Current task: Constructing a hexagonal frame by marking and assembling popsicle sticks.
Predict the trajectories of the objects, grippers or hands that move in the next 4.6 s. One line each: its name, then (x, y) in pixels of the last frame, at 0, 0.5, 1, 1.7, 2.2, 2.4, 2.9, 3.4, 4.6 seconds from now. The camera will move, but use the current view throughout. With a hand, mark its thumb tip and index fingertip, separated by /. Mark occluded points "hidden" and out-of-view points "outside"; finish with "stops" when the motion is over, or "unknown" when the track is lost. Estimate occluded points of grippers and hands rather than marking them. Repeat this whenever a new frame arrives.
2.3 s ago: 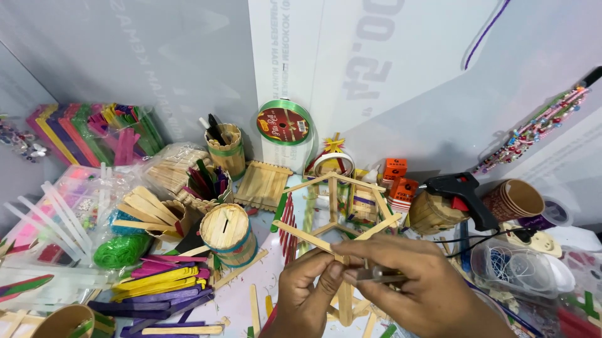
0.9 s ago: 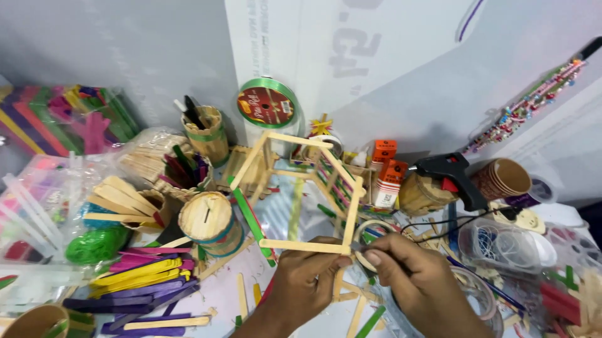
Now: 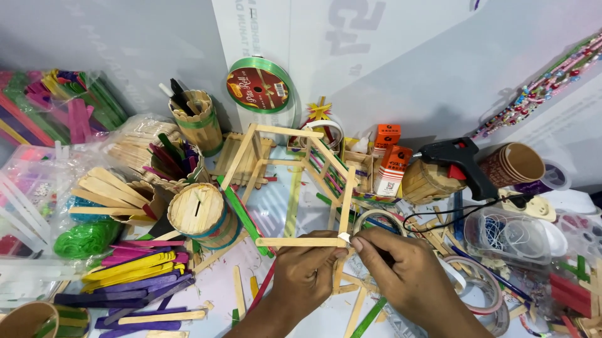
small metal cutter knife: (367, 246) (368, 248) (366, 248) (367, 246) (366, 248) (365, 249) (369, 245) (365, 249) (379, 236)
right hand: (358, 244)/(350, 253) (357, 248)/(354, 261) (355, 248)/(352, 262) (357, 247)/(349, 251) (355, 248)/(343, 247) (354, 249)/(342, 248) (360, 246)/(353, 252) (354, 248)/(344, 252) (350, 242)/(356, 241)

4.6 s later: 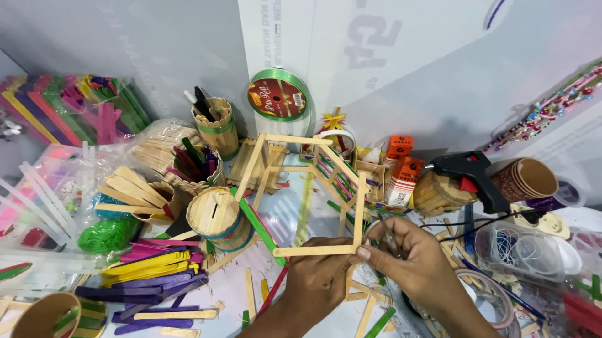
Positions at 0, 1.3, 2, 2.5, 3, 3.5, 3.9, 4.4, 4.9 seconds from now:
hexagonal popsicle stick frame: (302, 195) (317, 179) (319, 193) (329, 198) (325, 193) (337, 182) (334, 180) (352, 183) (320, 186)
small metal cutter knife: (390, 244) (411, 222) (415, 235) (409, 264) (437, 238) (438, 245) (425, 241) (384, 268) (320, 269)
left hand: (346, 253)/(362, 248) (366, 269)/(362, 259) (345, 264)/(353, 249) (319, 257)/(343, 254) (308, 251)/(329, 242) (295, 247)/(302, 231) (294, 254)/(307, 244) (283, 267)/(286, 269) (304, 242)/(307, 246)
right hand: (361, 248)/(368, 247) (379, 225)/(382, 225) (382, 232)/(385, 236) (372, 269)/(370, 266) (415, 224)/(404, 227) (405, 244)/(401, 240) (392, 239)/(379, 227) (346, 270)/(347, 248) (311, 271)/(311, 247)

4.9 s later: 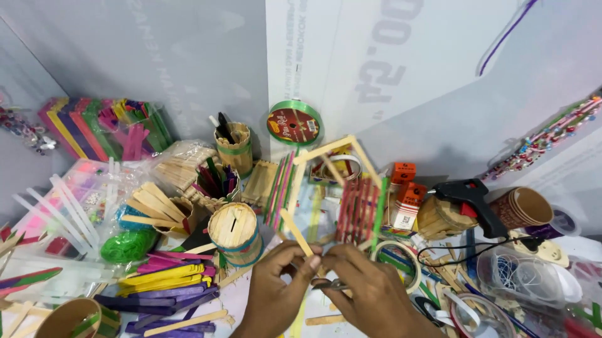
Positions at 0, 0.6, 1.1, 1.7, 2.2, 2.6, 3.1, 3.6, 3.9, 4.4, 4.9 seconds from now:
hexagonal popsicle stick frame: (332, 207) (315, 200) (316, 201) (315, 200) (315, 200) (316, 201) (315, 201) (316, 203) (317, 203) (325, 215) (331, 218)
small metal cutter knife: (331, 284) (333, 270) (325, 270) (324, 271) (322, 269) (321, 274) (331, 275) (331, 280) (351, 285) (362, 263) (393, 229)
left hand: (317, 258)/(319, 263) (315, 269)/(311, 250) (314, 271)/(311, 250) (314, 271)/(311, 252) (315, 271)/(310, 252) (315, 271)/(313, 252) (315, 273)/(313, 252) (315, 272)/(315, 252) (315, 272)/(315, 252) (331, 283)/(326, 239) (338, 301)/(333, 238)
right hand: (322, 287)/(323, 263) (341, 275)/(326, 281) (331, 276)/(320, 284) (329, 277)/(317, 284) (327, 275)/(314, 283) (328, 284)/(316, 290) (324, 280)/(321, 261) (325, 279)/(323, 275) (337, 279)/(334, 271) (353, 258)/(345, 243) (371, 222)/(362, 211)

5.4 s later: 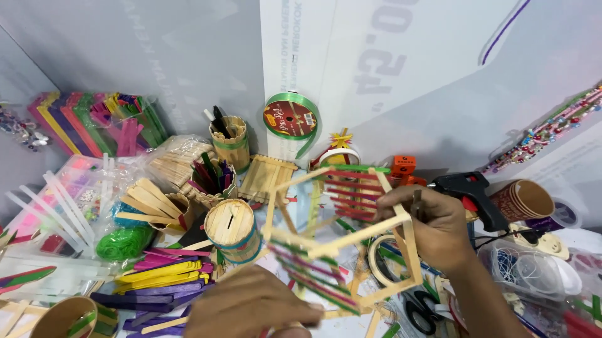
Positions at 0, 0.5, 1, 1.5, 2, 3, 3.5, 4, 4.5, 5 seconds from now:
hexagonal popsicle stick frame: (340, 237) (342, 271) (332, 288) (305, 283) (302, 280) (299, 279) stops
small metal cutter knife: (416, 205) (409, 239) (389, 222) (381, 221) (355, 237) (352, 235) (349, 235) (362, 226) (348, 239) (349, 235)
left hand: (313, 320)/(327, 306) (324, 230)/(345, 204) (323, 238)/(327, 237) (299, 241)/(285, 241) (335, 240)/(314, 243) (336, 239)/(339, 239) (337, 241)/(338, 239) (337, 243)/(336, 242) (337, 243)/(339, 241) (337, 244)/(342, 244)
right hand: (385, 220)/(382, 204) (383, 250)/(381, 257) (368, 235)/(360, 235) (375, 225)/(361, 219) (362, 243)/(346, 228) (360, 234)/(347, 228) (359, 233)/(347, 228) (367, 226)/(353, 221) (355, 240)/(347, 233) (356, 235)/(347, 230)

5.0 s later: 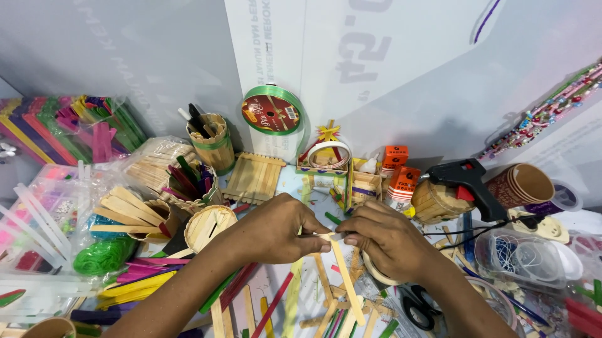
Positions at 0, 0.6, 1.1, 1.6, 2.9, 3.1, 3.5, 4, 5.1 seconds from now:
hexagonal popsicle stick frame: (287, 288) (288, 286) (288, 287) (287, 286) (323, 296) (321, 297) (308, 287) (318, 299) (366, 286)
small metal cutter knife: (340, 237) (340, 240) (339, 241) (349, 225) (397, 262) (395, 259) (405, 246) (398, 240) (426, 213)
left hand: (328, 247)/(333, 246) (328, 247)/(332, 244) (329, 247)/(331, 247) (328, 246)/(323, 245) (341, 254)/(353, 240) (343, 253)/(345, 239) (336, 221)/(349, 218) (352, 248)/(353, 251) (286, 210)/(306, 190)
right hand: (347, 236)/(338, 231) (346, 237)/(338, 231) (345, 241)/(337, 235) (356, 225)/(346, 222) (354, 274)/(369, 279) (355, 268)/(362, 272) (371, 257)/(371, 262) (368, 257)/(367, 262) (396, 230)/(397, 239)

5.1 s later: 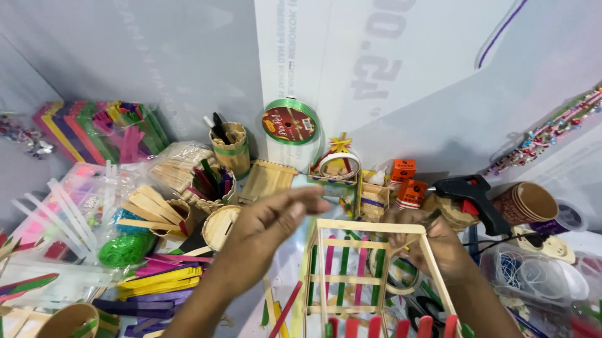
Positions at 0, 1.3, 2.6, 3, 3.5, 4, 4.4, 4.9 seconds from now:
hexagonal popsicle stick frame: (372, 286) (362, 287) (345, 265) (360, 273) (359, 266) (360, 248) (367, 234) (370, 223)
small metal cutter knife: (430, 219) (427, 222) (402, 223) (418, 225) (423, 215) (446, 227) (471, 240) (456, 221)
left hand: (302, 207)/(319, 191) (303, 222)/(308, 247) (271, 202)/(289, 217) (294, 216)/(312, 235) (292, 215)/(310, 226) (278, 195)/(295, 196) (288, 207)/(303, 199) (292, 218)/(315, 206)
right hand: (402, 234)/(402, 243) (396, 232)/(388, 240) (366, 229)/(362, 223) (370, 225)/(378, 219) (390, 212)/(389, 214) (487, 318)/(414, 292) (440, 250)/(423, 269) (428, 222)/(427, 250)

